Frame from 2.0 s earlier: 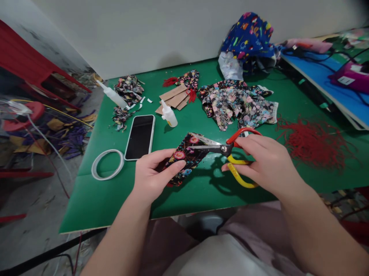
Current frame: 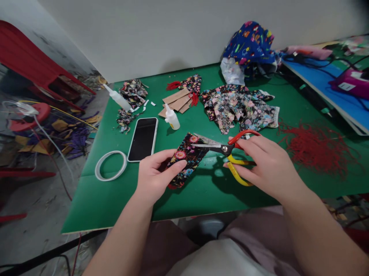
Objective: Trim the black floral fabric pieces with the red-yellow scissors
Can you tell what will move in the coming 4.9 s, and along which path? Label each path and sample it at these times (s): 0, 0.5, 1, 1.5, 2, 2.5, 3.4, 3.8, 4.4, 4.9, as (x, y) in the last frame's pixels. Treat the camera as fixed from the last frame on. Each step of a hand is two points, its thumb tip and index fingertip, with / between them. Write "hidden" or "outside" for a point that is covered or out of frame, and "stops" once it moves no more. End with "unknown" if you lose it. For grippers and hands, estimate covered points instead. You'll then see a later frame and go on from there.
red-yellow scissors: (229, 151) (229, 151) (229, 149) (230, 146) (226, 150) (224, 150) (225, 149) (227, 148) (236, 143) (228, 148)
left hand: (185, 162)/(183, 154) (185, 164)/(183, 155) (188, 163)/(185, 156) (186, 162)/(184, 154) (188, 163)/(187, 156) (188, 164)/(186, 155) (189, 164)/(187, 155) (190, 164)/(189, 156) (188, 161)/(185, 153) (192, 164)/(192, 157)

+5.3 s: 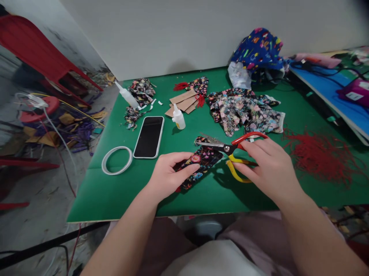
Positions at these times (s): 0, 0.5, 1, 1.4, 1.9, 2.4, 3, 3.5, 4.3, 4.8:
red-yellow scissors: (231, 150) (231, 150) (238, 145) (238, 147) (234, 151) stops
black floral fabric piece with red tassel: (198, 163) (198, 164) (197, 162) (189, 156) (188, 156) (189, 157) (190, 157) (190, 158) (187, 155) (187, 155)
left hand: (199, 166)/(200, 159) (200, 166)/(201, 159) (198, 164)/(198, 158) (189, 157)/(187, 151) (187, 157)/(185, 150) (188, 159)/(187, 152) (189, 158)/(187, 151) (190, 159)/(189, 153) (186, 156)/(183, 148) (186, 156)/(184, 148)
right hand: (234, 160)/(237, 147) (234, 159)/(237, 146) (241, 155)/(243, 145) (229, 163)/(240, 144) (234, 162)/(240, 146) (235, 161)/(239, 147) (234, 160)/(239, 145) (235, 159)/(238, 146) (232, 161)/(237, 144) (236, 159)/(237, 145)

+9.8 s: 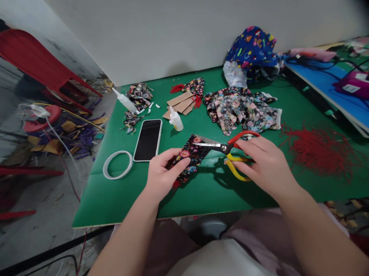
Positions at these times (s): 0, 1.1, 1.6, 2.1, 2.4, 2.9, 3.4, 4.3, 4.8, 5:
red-yellow scissors: (228, 150) (238, 144) (228, 147) (224, 151) (219, 149) (217, 157) (234, 158) (247, 157) (246, 160) (262, 152)
black floral fabric piece with red tassel: (190, 159) (180, 153) (173, 146) (181, 152) (180, 161) stops
left hand: (189, 160)/(187, 154) (181, 155)/(184, 148) (176, 145)/(167, 133) (179, 145)/(175, 132) (198, 149)/(178, 129) (214, 152)/(191, 135) (210, 142)/(188, 132) (202, 139)/(191, 130) (212, 141)/(207, 134) (199, 134)/(198, 136)
right hand: (232, 158)/(234, 144) (239, 151)/(240, 142) (229, 157)/(231, 145) (223, 160)/(229, 144) (222, 158)/(225, 140) (218, 163)/(221, 149) (232, 162)/(234, 150) (240, 161)/(243, 150) (241, 162)/(241, 150) (252, 154)/(251, 143)

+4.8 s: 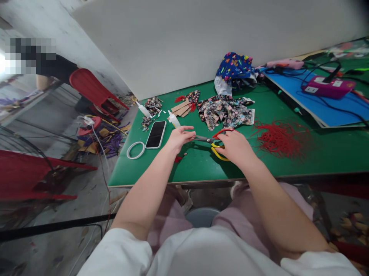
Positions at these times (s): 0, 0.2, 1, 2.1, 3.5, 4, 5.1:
red-yellow scissors: (212, 142) (222, 136) (234, 131) (240, 134) (240, 134) (236, 134) (199, 135)
black floral fabric piece with red tassel: (179, 155) (179, 155) (177, 141) (195, 136) (195, 138) (187, 132) (163, 129)
left hand: (196, 133)/(193, 129) (187, 128)/(187, 130) (178, 146)/(173, 133) (193, 142)/(194, 127) (195, 134)/(199, 141) (186, 131)/(186, 133) (167, 132)/(162, 127)
right hand: (217, 147)/(218, 139) (224, 141)/(225, 134) (237, 136)/(241, 133) (202, 129)/(205, 136) (205, 129)/(204, 134) (238, 135)/(237, 132) (203, 148)/(206, 134)

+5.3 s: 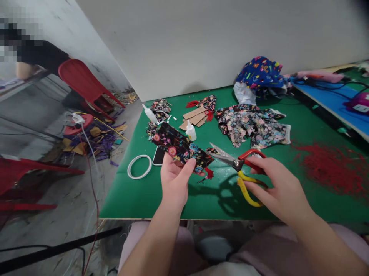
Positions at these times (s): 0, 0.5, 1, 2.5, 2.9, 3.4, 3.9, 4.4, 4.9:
black floral fabric piece with red tassel: (181, 149) (181, 148) (184, 147) (182, 147) (185, 147) (185, 148) (186, 149) stops
left hand: (195, 158)/(184, 145) (196, 163)/(189, 158) (202, 163)/(194, 157) (199, 160)/(191, 154) (201, 160)/(194, 156) (201, 160)/(194, 155) (202, 161)/(195, 156) (202, 160)/(195, 156) (204, 162)/(198, 159)
right hand: (246, 178)/(244, 162) (243, 178)/(243, 161) (242, 178)/(245, 161) (240, 175)/(243, 159) (240, 175)/(243, 160) (240, 174)/(241, 161) (241, 174)/(242, 162) (241, 171)/(242, 161) (237, 177)/(240, 159)

